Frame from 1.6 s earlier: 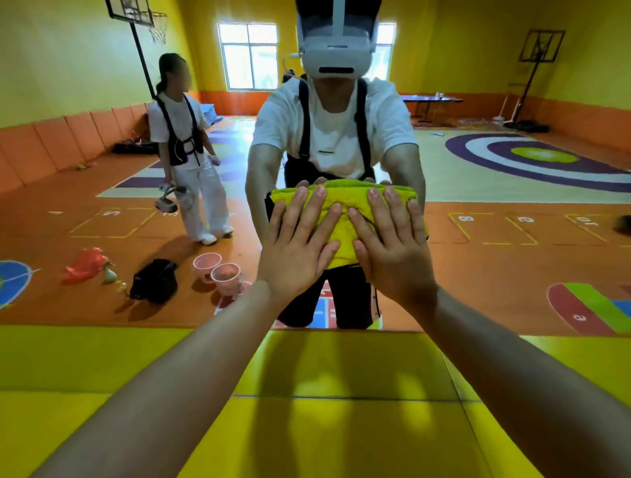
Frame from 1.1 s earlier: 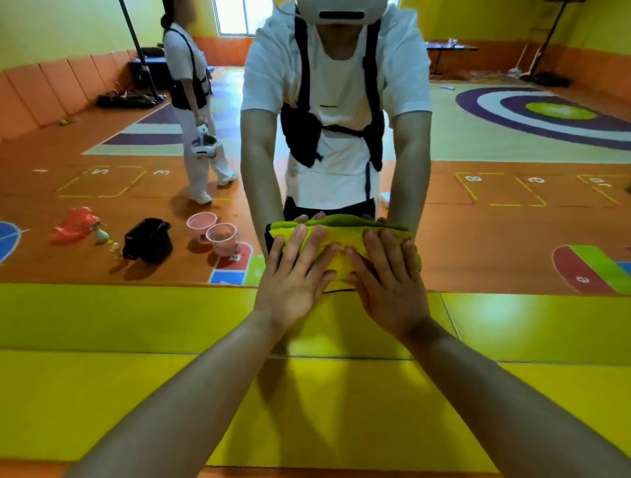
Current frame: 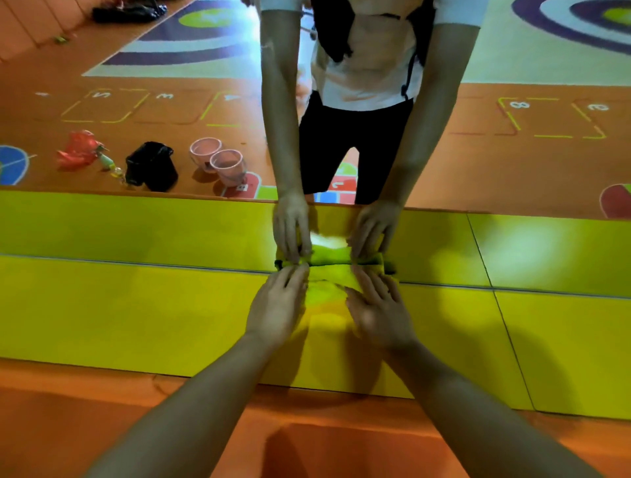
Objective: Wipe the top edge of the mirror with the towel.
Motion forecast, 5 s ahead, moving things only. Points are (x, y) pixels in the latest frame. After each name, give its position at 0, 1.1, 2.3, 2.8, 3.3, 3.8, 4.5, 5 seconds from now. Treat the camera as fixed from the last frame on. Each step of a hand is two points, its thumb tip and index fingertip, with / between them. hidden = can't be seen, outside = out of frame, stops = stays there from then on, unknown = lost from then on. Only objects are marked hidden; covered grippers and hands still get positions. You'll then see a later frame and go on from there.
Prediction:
yellow towel with black trim: (330, 282) hidden hidden hidden hidden hidden outside (455, 176)

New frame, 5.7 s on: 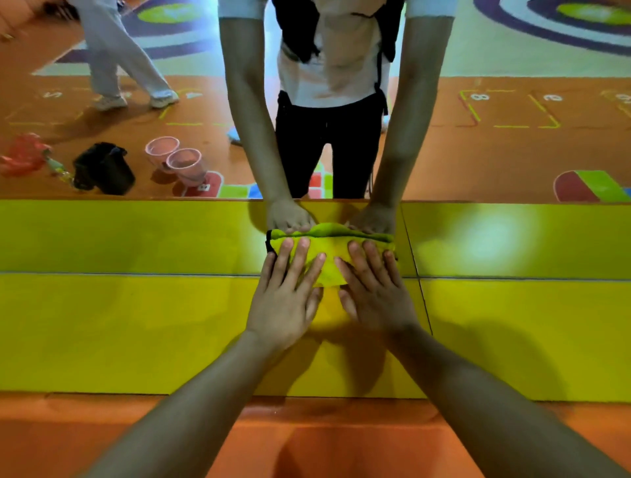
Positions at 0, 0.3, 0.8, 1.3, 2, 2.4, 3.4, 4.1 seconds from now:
yellow towel with black trim: (331, 260) (330, 278) (347, 272) hidden hidden hidden hidden hidden
left hand: (316, 290)/(318, 255) (311, 297)/(309, 283) (311, 275)/(317, 251) unknown
right hand: (344, 289)/(342, 258) (358, 305)/(351, 286) (385, 265)/(379, 254) unknown

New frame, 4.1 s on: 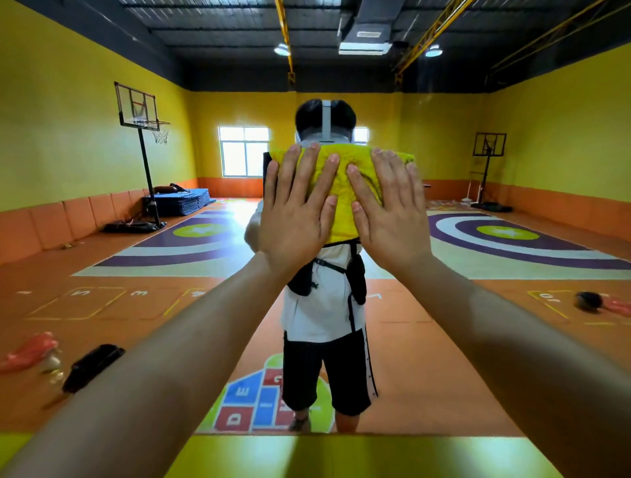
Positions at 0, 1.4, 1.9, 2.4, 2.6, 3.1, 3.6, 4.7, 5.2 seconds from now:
yellow towel with black trim: (341, 192) (332, 407) (331, 472) outside outside outside (426, 314) outside (452, 23)
left hand: (328, 194)/(327, 157) (324, 414)/(322, 389) outside/(323, 461) outside outside outside (375, 299)/(387, 273) outside (434, 25)/outside
right hand: (360, 197)/(359, 162) (343, 419)/(342, 396) outside/(344, 467) outside outside outside (475, 295)/(468, 282) outside (475, 20)/outside

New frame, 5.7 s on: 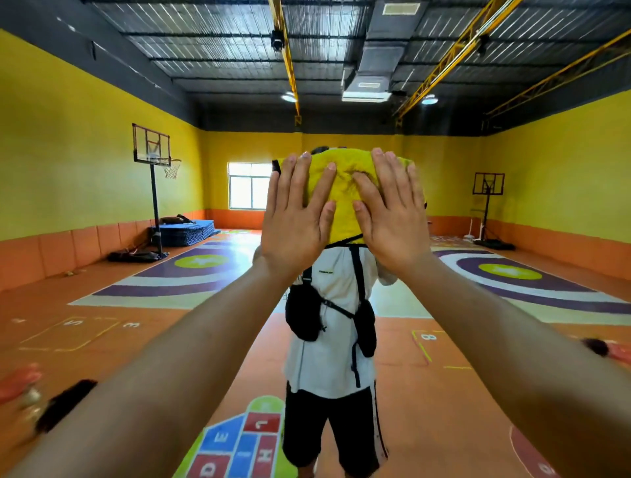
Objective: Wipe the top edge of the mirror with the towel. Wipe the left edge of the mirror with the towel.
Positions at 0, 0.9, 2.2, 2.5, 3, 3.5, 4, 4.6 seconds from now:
yellow towel with black trim: (343, 195) (336, 363) outside outside outside (466, 294) (487, 82) (478, 124)
left hand: (328, 204)/(324, 169) (324, 375)/(321, 342) outside outside outside (426, 293)/(448, 262) (451, 65)/(453, 44) (468, 90)/(471, 70)
right hand: (361, 199)/(363, 169) (345, 374)/(345, 345) outside outside outside (504, 288)/(494, 267) (535, 40)/(523, 30) (513, 75)/(517, 62)

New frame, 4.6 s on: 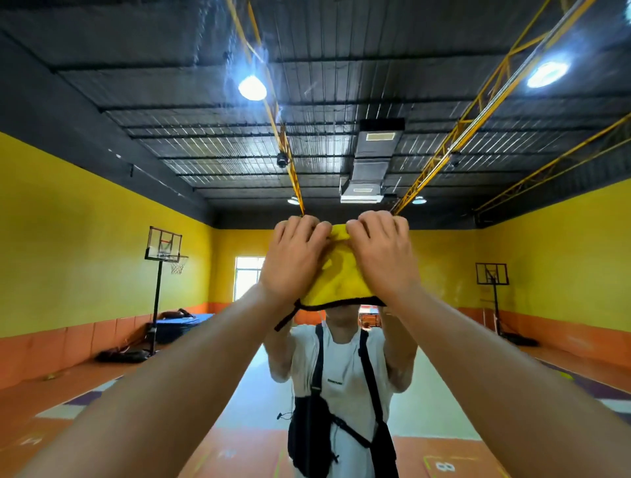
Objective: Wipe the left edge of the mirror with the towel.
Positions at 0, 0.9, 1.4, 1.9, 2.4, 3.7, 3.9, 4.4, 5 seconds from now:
yellow towel with black trim: (337, 266) (341, 301) (339, 444) outside outside outside outside (449, 257) (441, 243)
left hand: (324, 240)/(323, 226) (326, 304)/(327, 278) (321, 458)/(322, 424) outside outside outside outside (418, 243)/(426, 221) (432, 245)/(431, 217)
right hand: (359, 229)/(358, 221) (358, 303)/(355, 274) (354, 459)/(349, 425) outside outside outside outside (482, 251)/(472, 223) (456, 252)/(447, 223)

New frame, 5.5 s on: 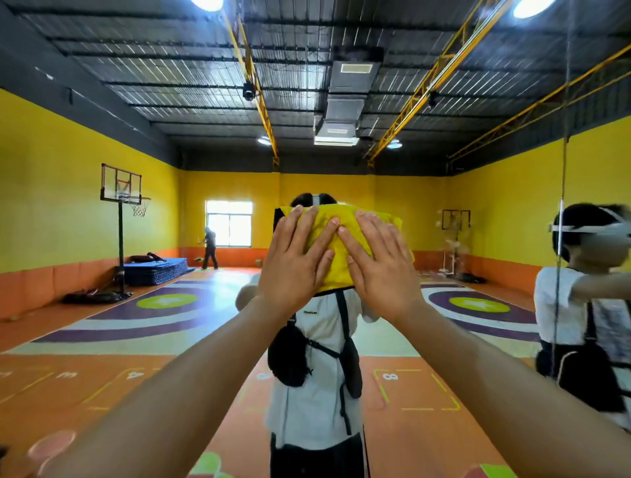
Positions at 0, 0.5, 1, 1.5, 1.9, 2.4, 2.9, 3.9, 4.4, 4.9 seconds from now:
yellow towel with black trim: (336, 246) (337, 342) (334, 477) outside outside outside outside (433, 147) (433, 191) (431, 273)
left hand: (329, 248)/(330, 218) (329, 352)/(330, 322) outside/(329, 457) outside outside outside outside (430, 151)/(421, 122) (428, 198)/(426, 167) (422, 284)/(423, 254)
right hand: (352, 253)/(346, 224) (353, 357)/(346, 329) outside/(340, 467) outside outside outside outside (445, 154)/(443, 129) (450, 199)/(449, 174) (444, 284)/(443, 261)

